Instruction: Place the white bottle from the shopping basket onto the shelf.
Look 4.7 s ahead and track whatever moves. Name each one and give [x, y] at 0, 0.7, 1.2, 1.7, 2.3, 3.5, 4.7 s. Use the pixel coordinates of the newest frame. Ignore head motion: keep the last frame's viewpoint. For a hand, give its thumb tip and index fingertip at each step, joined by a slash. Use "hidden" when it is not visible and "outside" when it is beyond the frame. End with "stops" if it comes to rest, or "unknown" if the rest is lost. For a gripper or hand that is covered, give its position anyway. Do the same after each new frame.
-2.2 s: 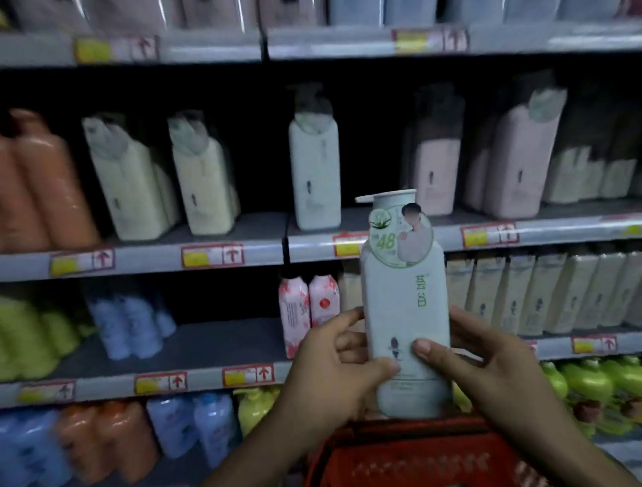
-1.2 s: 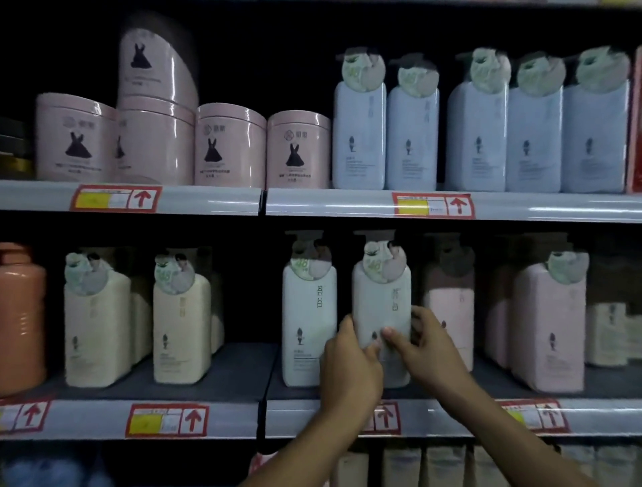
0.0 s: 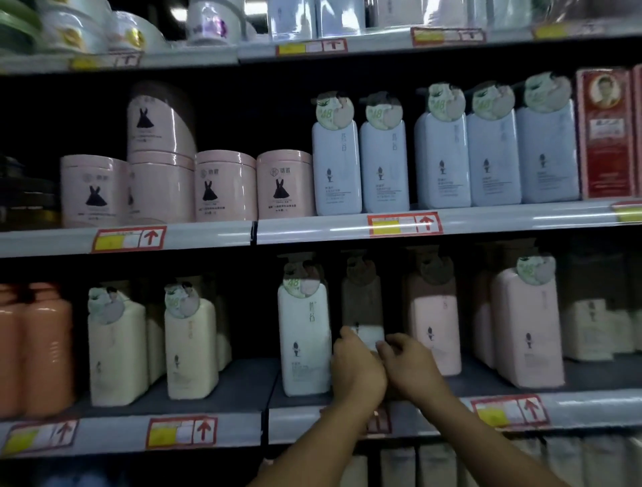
white pump bottle with round tag: [362, 311] [362, 326] stops
white pump bottle with round tag: hidden outside outside outside outside [398, 384] [366, 326]

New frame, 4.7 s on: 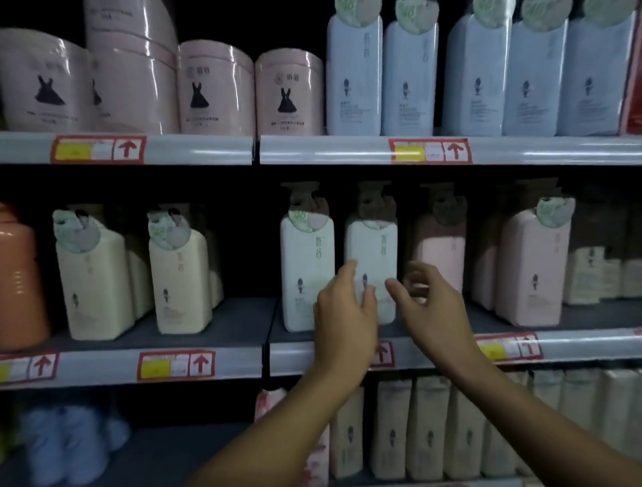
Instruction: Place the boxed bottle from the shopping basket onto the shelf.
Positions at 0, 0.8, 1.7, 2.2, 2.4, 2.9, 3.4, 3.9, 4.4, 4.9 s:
beige boxed pump bottle: hidden outside outside outside outside outside outside [641, 251] [641, 253] [636, 258]
left hand: [370, 283]/[352, 258] outside outside outside outside outside outside outside/[638, 253] outside outside/[632, 440]
right hand: [390, 279]/[407, 262] outside outside outside outside outside outside [634, 262]/[628, 244] outside outside

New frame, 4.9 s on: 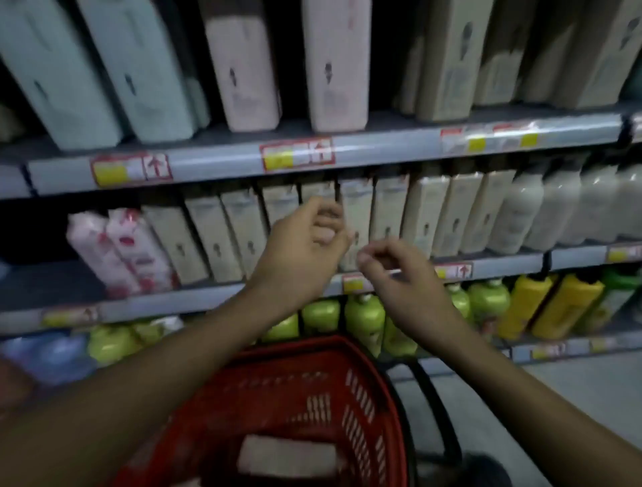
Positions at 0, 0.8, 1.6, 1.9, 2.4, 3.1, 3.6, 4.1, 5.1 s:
beige boxed pump bottle with peach tag: [288, 457] [283, 456] [278, 360] [252, 368] [300, 258] [588, 79] outside outside [517, 12]
left hand: [352, 229]/[345, 215] [230, 462]/[237, 432] [285, 393]/[260, 351] [242, 358]/[253, 326] [303, 271]/[291, 201] [599, 104]/[581, 47] [570, 12]/outside [561, 8]/outside [354, 252]/[361, 201]
right hand: [358, 256]/[358, 261] [333, 475]/[344, 466] [273, 329]/[278, 390] [254, 390]/[275, 351] [289, 312]/[290, 247] [576, 128]/[572, 75] [548, 47]/outside [528, 29]/outside [363, 251]/[365, 259]

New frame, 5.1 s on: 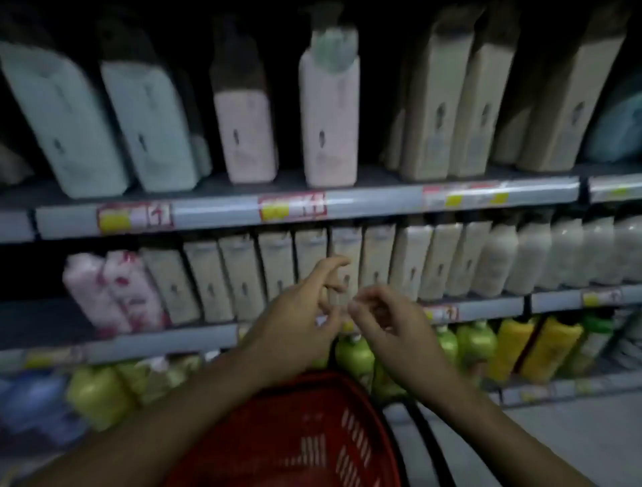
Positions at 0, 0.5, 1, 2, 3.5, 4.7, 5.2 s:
beige boxed pump bottle with green tag: hidden hidden outside [235, 402] [553, 79] [531, 84] [530, 81]
right hand: [350, 304]/[352, 311] outside outside [178, 475]/[197, 449] [546, 119]/[562, 80] [530, 111]/[548, 95] [525, 102]/[575, 53]

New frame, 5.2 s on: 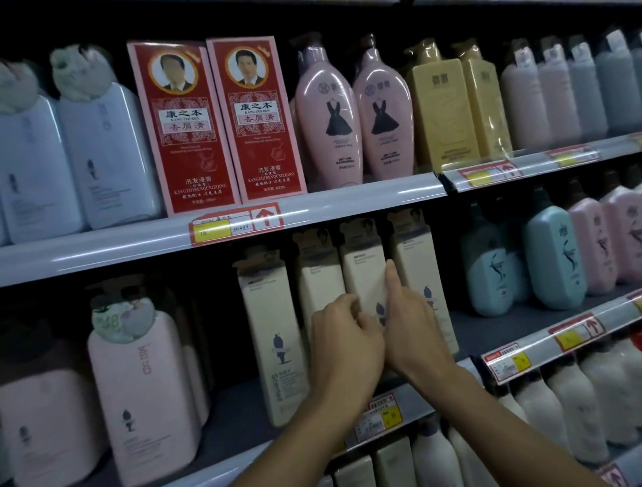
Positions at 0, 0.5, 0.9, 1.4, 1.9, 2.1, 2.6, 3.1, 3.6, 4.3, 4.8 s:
beige boxed pump bottle with peach tag: [321, 286] [321, 286] [316, 319] [324, 320] [324, 320] [324, 320] [324, 320] hidden hidden hidden hidden
beige boxed pump bottle with green tag: [367, 281] [373, 305] [373, 305] [373, 305] [373, 305] [373, 305] [373, 305] hidden hidden hidden hidden
left hand: [356, 310]/[371, 313] [298, 365]/[250, 334] [305, 376]/[261, 337] [302, 378]/[258, 343] [220, 413]/[177, 370] [39, 475]/[18, 462] outside outside outside outside outside
right hand: [368, 304]/[393, 253] [351, 366]/[361, 329] [327, 375]/[326, 327] [384, 366]/[392, 331] [294, 393]/[306, 370] [127, 480]/[151, 430] [122, 452]/[165, 393] outside outside outside outside

